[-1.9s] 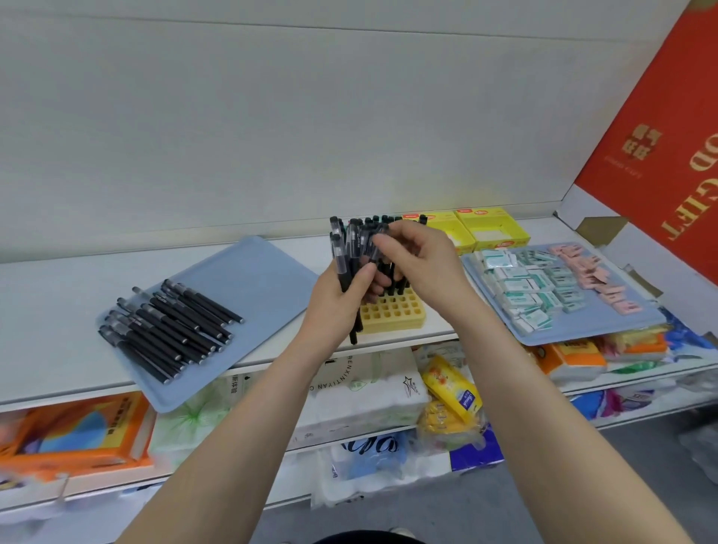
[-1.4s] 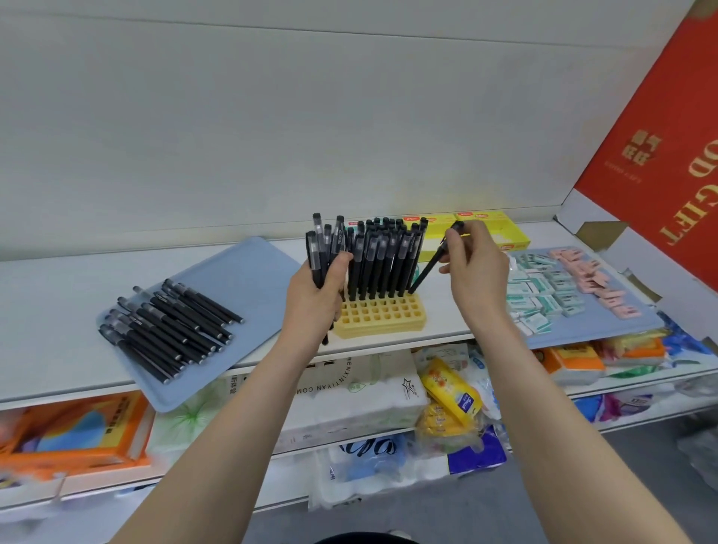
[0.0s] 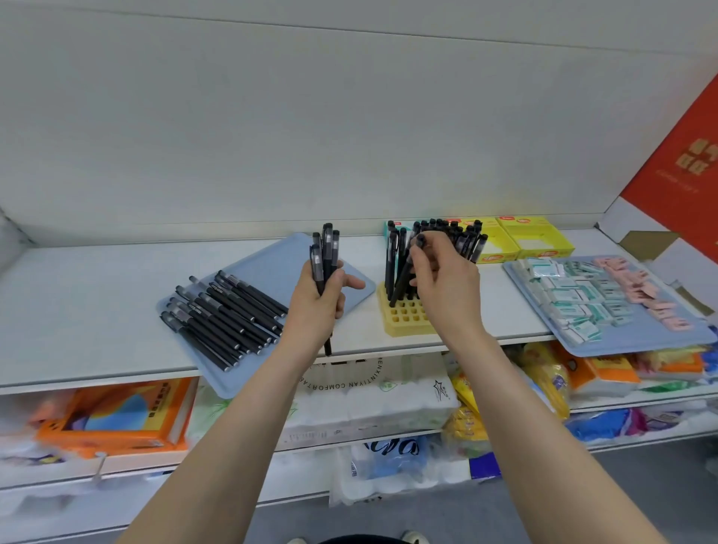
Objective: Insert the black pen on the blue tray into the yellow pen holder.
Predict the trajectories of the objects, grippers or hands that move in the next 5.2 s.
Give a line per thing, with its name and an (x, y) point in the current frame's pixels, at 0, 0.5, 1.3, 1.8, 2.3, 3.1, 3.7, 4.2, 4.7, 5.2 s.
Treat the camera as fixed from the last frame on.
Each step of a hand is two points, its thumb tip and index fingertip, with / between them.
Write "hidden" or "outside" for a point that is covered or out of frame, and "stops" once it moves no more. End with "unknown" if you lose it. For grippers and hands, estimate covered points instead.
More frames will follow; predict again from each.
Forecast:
bunch of black pens: (325, 269) (343, 267) (344, 271) (328, 260) (362, 268) (348, 259) (381, 270) (354, 265) (366, 263) hidden
black pen: hidden hidden (386, 276) (410, 275) hidden hidden hidden hidden hidden hidden
black pen: hidden hidden hidden hidden (390, 259) (421, 273) hidden hidden hidden hidden
black pen: hidden hidden hidden hidden hidden hidden (410, 262) (445, 272) (437, 271) hidden
left hand: (338, 268)/(340, 265) (352, 265)/(365, 269) (355, 271)/(369, 268) (342, 257)/(343, 259) (380, 263)/(393, 276) (353, 263)/(368, 261) (392, 271)/(407, 267) (357, 257)/(373, 261) (371, 262)/(386, 264) (407, 269)/(419, 260)
right hand: (417, 246)/(415, 241) (416, 241)/(411, 245) (401, 239)/(399, 245) (416, 253)/(419, 257) (405, 233)/(404, 237) (423, 250)/(429, 252) (427, 237)/(424, 239) (455, 242)/(460, 248) (445, 240)/(452, 234) (468, 235)/(468, 242)

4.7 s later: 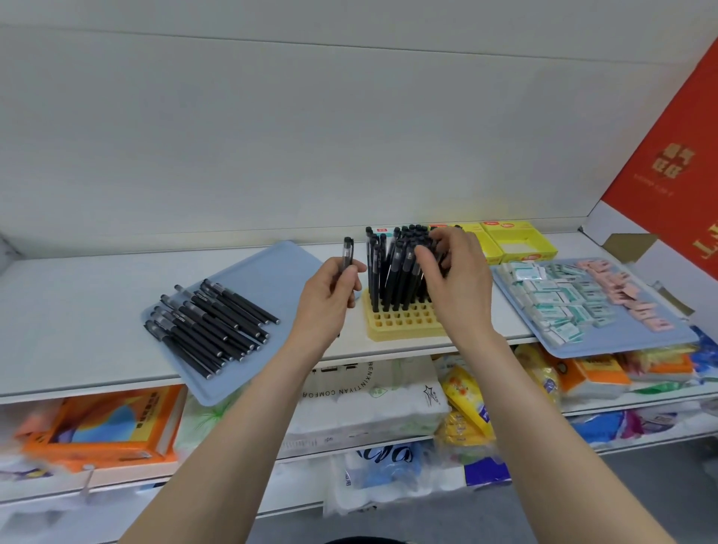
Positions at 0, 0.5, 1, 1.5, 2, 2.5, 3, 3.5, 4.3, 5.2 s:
bunch of black pens: (223, 317) (223, 317) (223, 317) (223, 317) (223, 317) (223, 317) (226, 299) (245, 290) (244, 253) (327, 264)
black pen: hidden (418, 264) (447, 273) (444, 271) hidden hidden hidden hidden hidden hidden
left hand: (350, 268)/(365, 270) (386, 274)/(397, 265) (397, 265)/(413, 238) (392, 272)/(407, 238) (353, 269)/(361, 234) (186, 339)/(185, 315) (187, 334)/(186, 322) (189, 327)/(192, 323) (260, 255)/(249, 253) (350, 269)/(347, 271)
right hand: (422, 245)/(430, 239) (444, 239)/(443, 246) (454, 244)/(461, 254) (448, 247)/(460, 254) (450, 225)/(449, 211) (222, 320)/(256, 302) (237, 319)/(251, 301) (269, 300)/(271, 292) (284, 264)/(270, 237) (372, 237)/(374, 243)

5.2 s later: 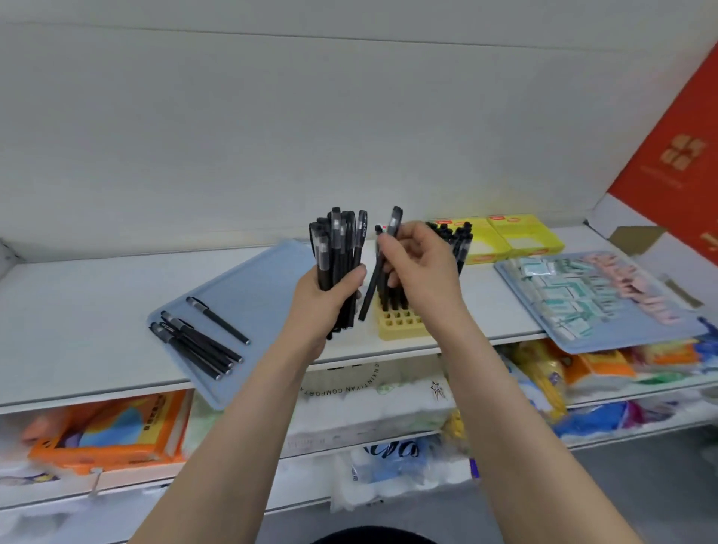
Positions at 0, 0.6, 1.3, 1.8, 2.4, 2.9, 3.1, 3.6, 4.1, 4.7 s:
bunch of black pens: (338, 265) (375, 271) (406, 274) (390, 267) (391, 271) (416, 275) (403, 270) (381, 274) (375, 277) (318, 286)
black pen: (380, 264) (457, 274) hidden hidden hidden hidden hidden hidden hidden hidden
black pen: hidden hidden (440, 262) (484, 268) (458, 274) hidden hidden hidden hidden hidden
black pen: hidden hidden hidden hidden hidden (441, 268) (458, 270) (467, 275) hidden hidden
left hand: (361, 269)/(358, 271) (396, 273)/(392, 270) (430, 282)/(422, 274) (412, 271)/(399, 274) (411, 271)/(405, 271) (439, 281)/(432, 274) (425, 275)/(420, 274) (400, 274)/(394, 280) (397, 280)/(391, 277) (343, 280)/(330, 282)
right hand: (383, 236)/(386, 242) (455, 259)/(464, 264) (456, 240)/(451, 254) (498, 239)/(501, 254) (458, 255)/(465, 266) (451, 251)/(450, 251) (483, 235)/(481, 232) (472, 248)/(473, 246) (453, 235)/(449, 236) (417, 247)/(414, 249)

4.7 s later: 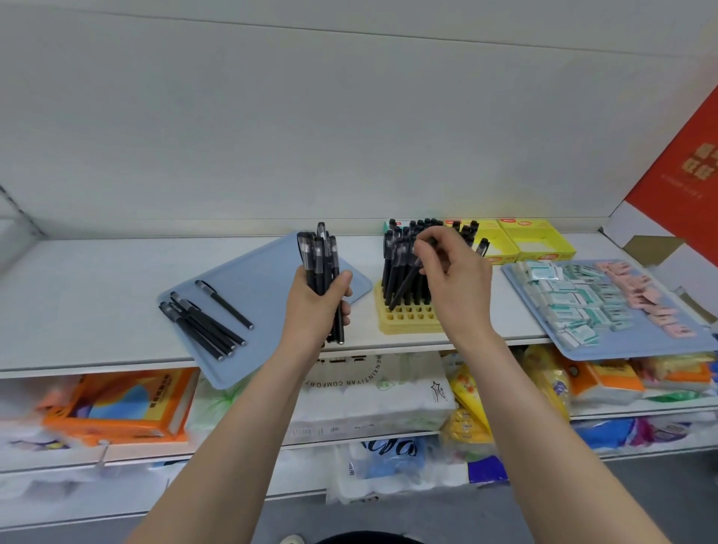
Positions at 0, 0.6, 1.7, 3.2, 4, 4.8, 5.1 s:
bunch of black pens: (322, 276) (351, 281) (341, 276) (344, 271) (350, 267) (354, 265) (373, 267)
black pen: hidden hidden hidden hidden (460, 257) (432, 278) hidden
left hand: (347, 271)/(334, 273) (371, 278)/(370, 289) (363, 271)/(356, 271) (363, 264)/(364, 276) (371, 260)/(370, 265) (375, 257)/(373, 260) (397, 263)/(396, 267)
right hand: (421, 242)/(417, 244) (406, 242)/(407, 233) (414, 248)/(417, 253) (424, 250)/(432, 257) (494, 223)/(486, 219) (441, 251)/(438, 240) (409, 233)/(408, 230)

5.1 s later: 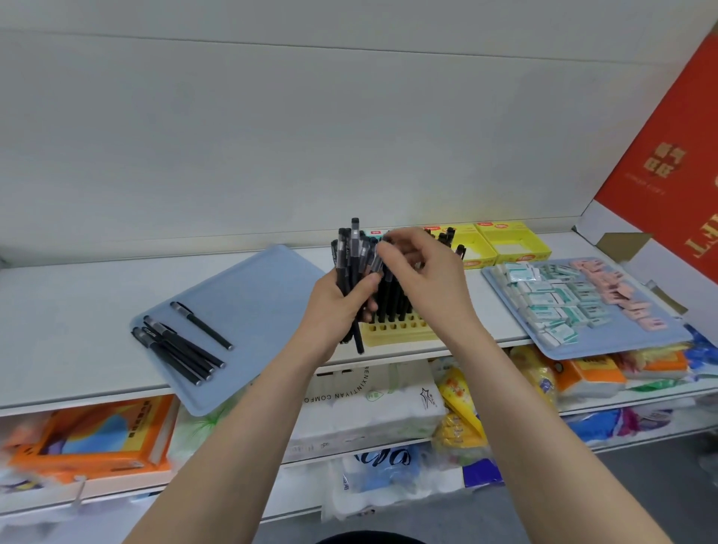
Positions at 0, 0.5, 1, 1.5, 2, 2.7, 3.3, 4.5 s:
bunch of black pens: (351, 279) (335, 276) (338, 276) (366, 273) (340, 264) (347, 263) (380, 276) (389, 276)
black pen: (372, 269) (441, 262) (422, 288) hidden hidden hidden hidden hidden
left hand: (375, 274)/(375, 278) (351, 265)/(368, 268) (349, 267)/(361, 275) (383, 270)/(390, 274) (353, 255)/(354, 269) (356, 254)/(366, 264) (392, 272)/(405, 275) (407, 274)/(418, 292)
right hand: (384, 244)/(384, 241) (465, 226)/(469, 227) (426, 260)/(433, 258) (392, 250)/(389, 253) (468, 233)/(460, 239) (440, 260)/(436, 268) (436, 238)/(437, 243) (413, 247)/(407, 247)

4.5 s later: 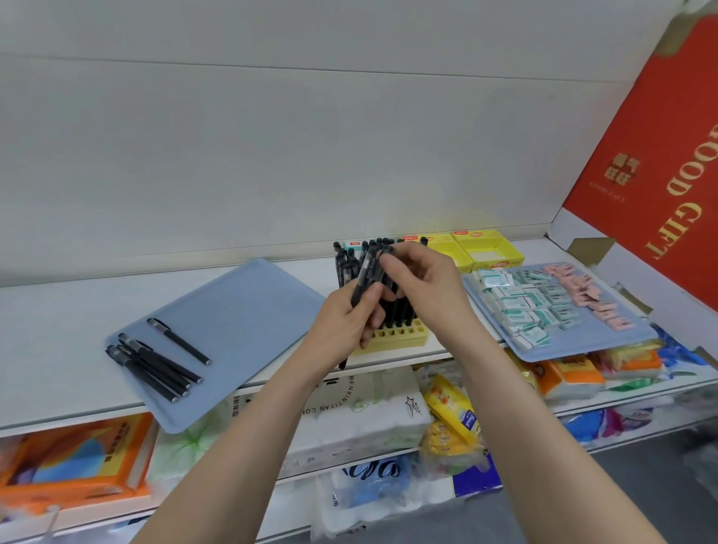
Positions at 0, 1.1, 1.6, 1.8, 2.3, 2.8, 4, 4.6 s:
bunch of black pens: (362, 285) (320, 292) (324, 302) (301, 301) (280, 297) (293, 294) hidden hidden
left hand: (379, 283)/(391, 300) (326, 293)/(343, 293) (331, 309)/(341, 319) (306, 305)/(324, 305) (285, 301)/(298, 312) (295, 300)/(309, 310) (335, 295)/(350, 264) (212, 321)/(229, 295)
right hand: (384, 257)/(379, 257) (434, 262)/(442, 243) (340, 285)/(340, 276) (364, 263)/(372, 259) (356, 269)/(365, 266) (349, 273)/(355, 266) (369, 272)/(370, 276) (301, 276)/(299, 263)

